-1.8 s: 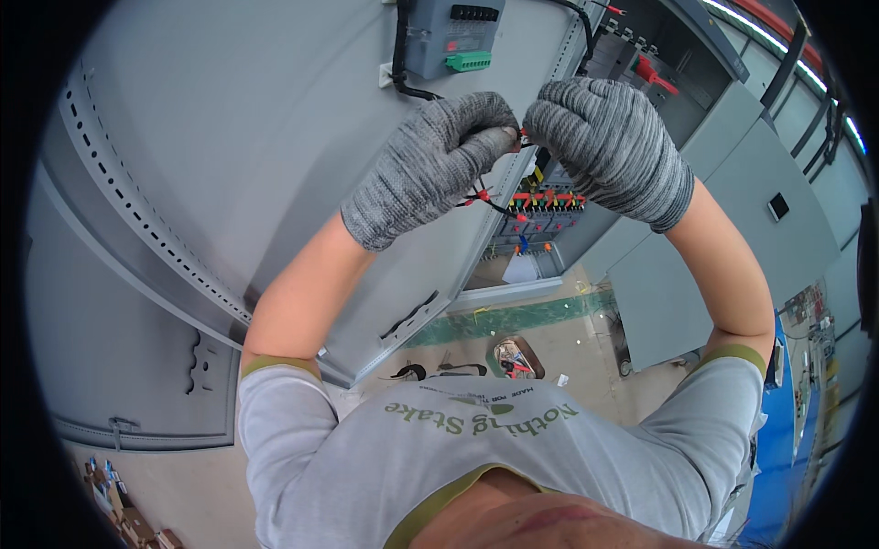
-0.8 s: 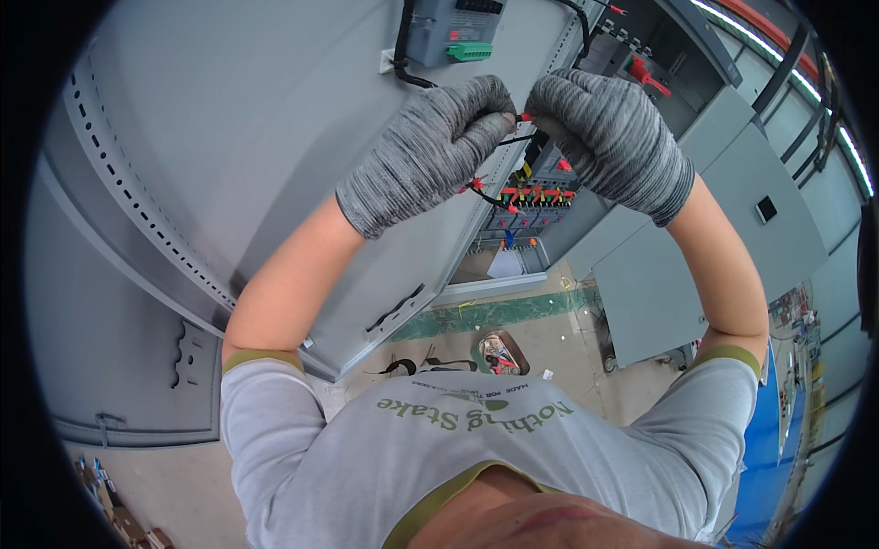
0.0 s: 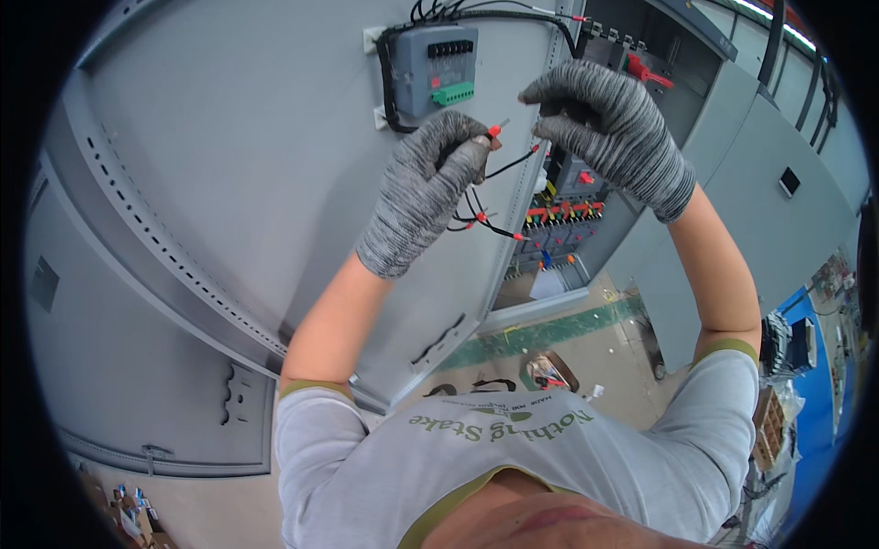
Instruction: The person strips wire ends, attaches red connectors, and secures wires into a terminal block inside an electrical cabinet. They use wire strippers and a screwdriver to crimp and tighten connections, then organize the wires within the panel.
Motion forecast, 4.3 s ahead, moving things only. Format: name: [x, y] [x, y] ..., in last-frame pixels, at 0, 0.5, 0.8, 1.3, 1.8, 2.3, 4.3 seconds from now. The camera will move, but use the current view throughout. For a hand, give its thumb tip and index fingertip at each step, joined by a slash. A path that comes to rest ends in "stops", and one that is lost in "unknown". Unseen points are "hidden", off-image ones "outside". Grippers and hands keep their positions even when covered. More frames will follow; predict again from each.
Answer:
black wire: [488, 137] [482, 155] [503, 157] [513, 156] [511, 152] [516, 154] [497, 153]
red ferrule connector: [496, 130] [490, 153] [511, 155] [522, 155] [520, 149] [525, 152] [503, 151]
left hand: [482, 142]/[491, 146] [479, 158]/[484, 159] [494, 165]/[495, 159] [501, 162]/[501, 162] [498, 158]/[500, 167] [501, 163]/[499, 171] [489, 155]/[489, 156]
right hand: [542, 125]/[535, 98] [513, 154]/[509, 138] [523, 156]/[518, 138] [536, 153]/[535, 143] [535, 149]/[528, 136] [550, 157]/[532, 139] [515, 147]/[506, 128]

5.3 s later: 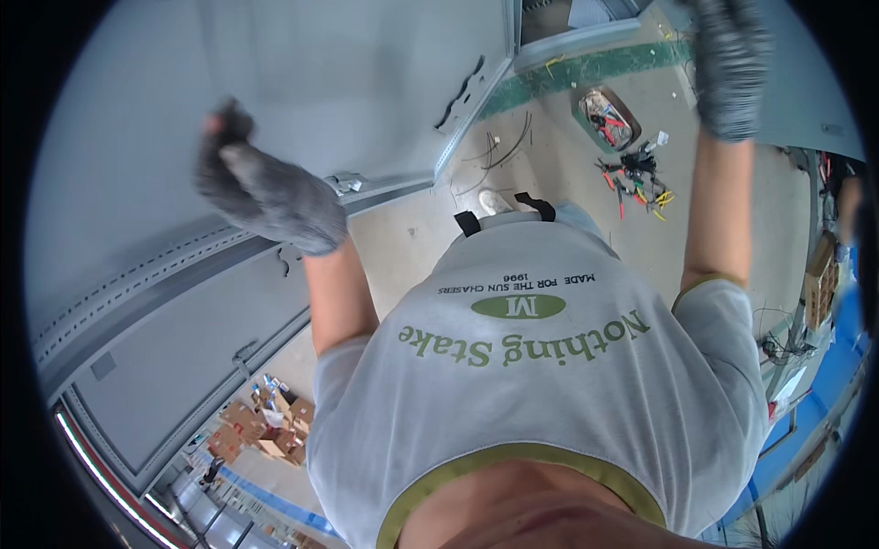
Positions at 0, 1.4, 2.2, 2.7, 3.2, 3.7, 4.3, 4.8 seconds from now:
left hand: [244, 139]/[229, 112] [428, 164]/[422, 163] [437, 167]/[433, 165] [436, 168]/[433, 166] [492, 177]/[492, 173] [554, 199]/[557, 194] [549, 197]/[549, 198] [546, 206]/[547, 206]
right hand: [661, 15]/[652, 2] [601, 229]/[599, 229] [592, 224]/[589, 226] [596, 224]/[593, 226] [585, 201]/[584, 197] [558, 199]/[556, 201] [598, 200]/[601, 197] [614, 205]/[619, 200]

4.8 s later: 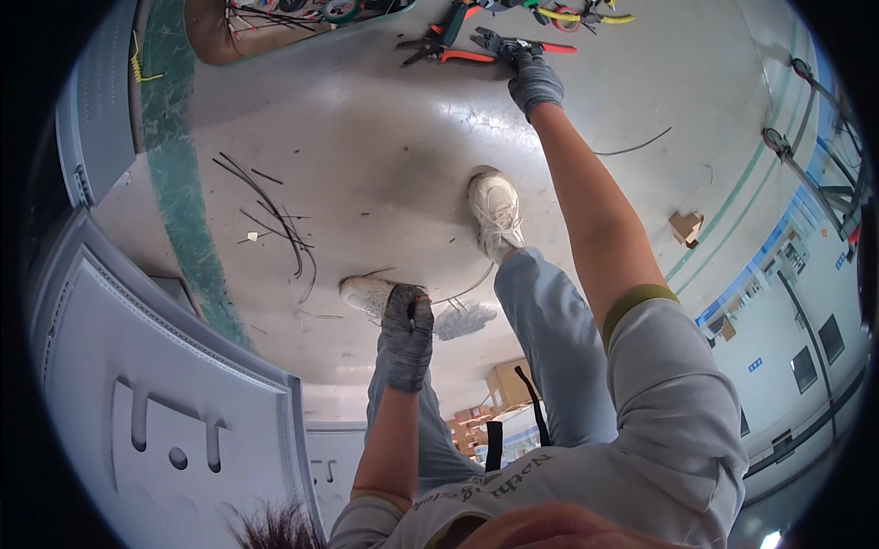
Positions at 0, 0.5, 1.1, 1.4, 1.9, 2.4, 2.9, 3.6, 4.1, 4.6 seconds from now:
red and blue crimping tool: outside outside outside outside outside [284, 6] hidden hidden hidden hidden
red and black handled pliers: [516, 48] [540, 76] [527, 53] [521, 58] [521, 58] [521, 58] [521, 58] hidden hidden hidden
left hand: [422, 302]/[423, 298] [400, 398]/[393, 394] [388, 421]/[387, 418] [384, 424]/[383, 421] [371, 434]/[365, 432] [372, 423]/[370, 419] unknown
right hand: [525, 77]/[524, 56] [544, 105]/[546, 86] [511, 86]/[507, 64] [394, 86]/[391, 61] outside [355, 9]/outside unknown

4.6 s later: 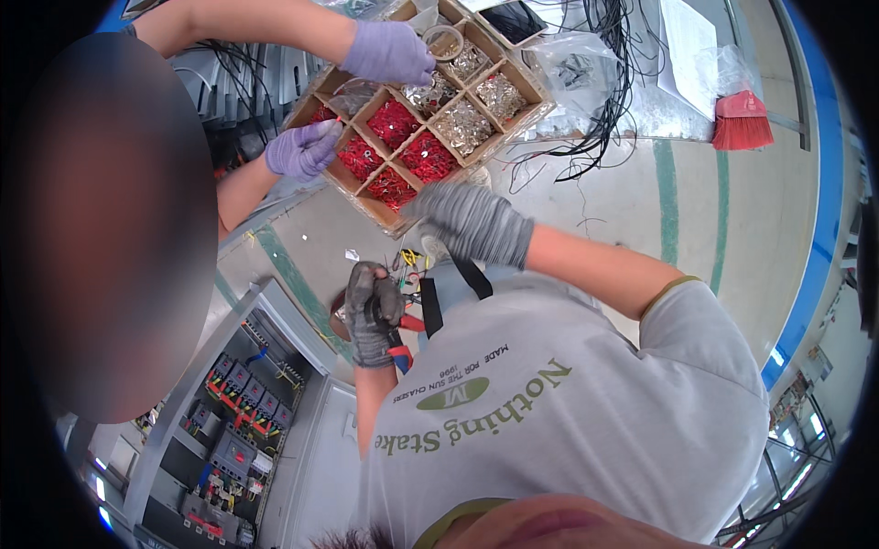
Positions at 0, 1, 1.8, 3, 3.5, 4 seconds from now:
red and blue crimping tool: [394, 331] [434, 296] [422, 285] [422, 295] stops
red ferrule connector: hidden [419, 207] [397, 193] [426, 104] [414, 95] [386, 108]
left hand: [362, 273]/[379, 275] [411, 211]/[423, 215] [389, 199]/[413, 207] [375, 218]/[413, 220] [377, 225]/[416, 226] [375, 232]/[412, 234]
right hand: [432, 223]/[412, 207] [430, 202]/[423, 200] [410, 192]/[404, 186] [430, 104]/[425, 100] [423, 97]/[417, 90] [395, 110]/[384, 105]

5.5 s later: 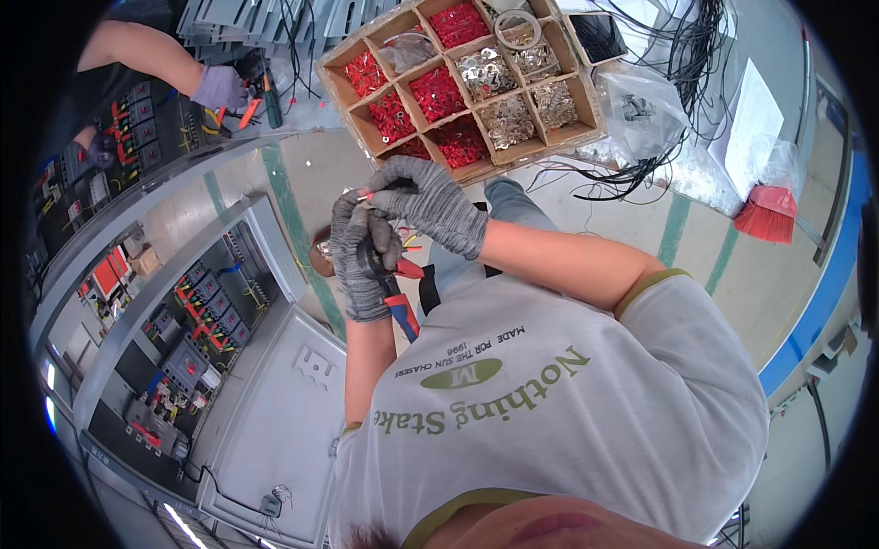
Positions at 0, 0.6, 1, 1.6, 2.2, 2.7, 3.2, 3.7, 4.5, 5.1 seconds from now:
red and blue crimping tool: [391, 283] [390, 281] [393, 284] [386, 281] [387, 275] [387, 279] [391, 273] [387, 277] [368, 296] [373, 300]
red ferrule connector: [365, 196] [364, 207] [369, 213] [363, 209] [369, 201] [368, 208] [377, 207] [370, 209] [341, 231] [335, 237]
red ferrule connector: hidden hidden hidden [477, 70] [488, 58] [490, 69] [479, 23] hidden hidden hidden
left hand: [355, 211]/[369, 196] [354, 210]/[363, 205] [359, 215]/[367, 210] [352, 209]/[361, 204] [358, 200]/[367, 197] [357, 208]/[365, 205] [366, 205]/[373, 202] [360, 210]/[366, 206] [330, 232]/[340, 227] [322, 238]/[334, 231]
right hand: [375, 201]/[375, 193] [484, 85]/[477, 78] [476, 73]/[478, 70] [481, 76]/[483, 71] [492, 66]/[496, 71] [501, 82]/[500, 69] [503, 15]/[484, 23] [493, 45]/[491, 49] [479, 90]/[454, 80] [417, 291]/[402, 266]

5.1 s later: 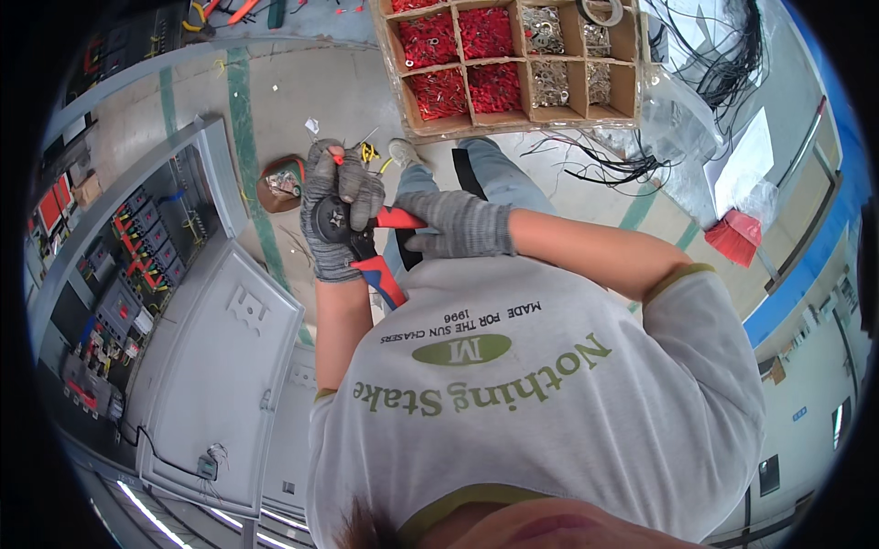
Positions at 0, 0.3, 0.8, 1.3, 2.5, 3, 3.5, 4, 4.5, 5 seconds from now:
red and blue crimping tool: [365, 243] [335, 247] [373, 205] [407, 203] [449, 192] [425, 168] [392, 222] [277, 351] [325, 399] [299, 411]
red ferrule connector: [338, 159] [291, 166] [279, 101] hidden hidden hidden hidden hidden hidden hidden
left hand: [320, 158]/[339, 151] [273, 169]/[287, 160] [268, 100]/[270, 95] [316, 22]/[313, 18] [300, 53]/[288, 31] [388, 228]/[407, 215] [357, 263]/[395, 251] [317, 353]/[327, 340] [303, 406]/[304, 394] [285, 417]/[283, 405]
right hand: [412, 238]/[397, 207] [365, 256]/[354, 215] [379, 239]/[373, 205] [404, 246]/[384, 206] [453, 243]/[432, 186] [457, 222]/[417, 164] [419, 312]/[349, 241] [313, 381]/[271, 339] [347, 406]/[342, 391] [307, 420]/[306, 406]

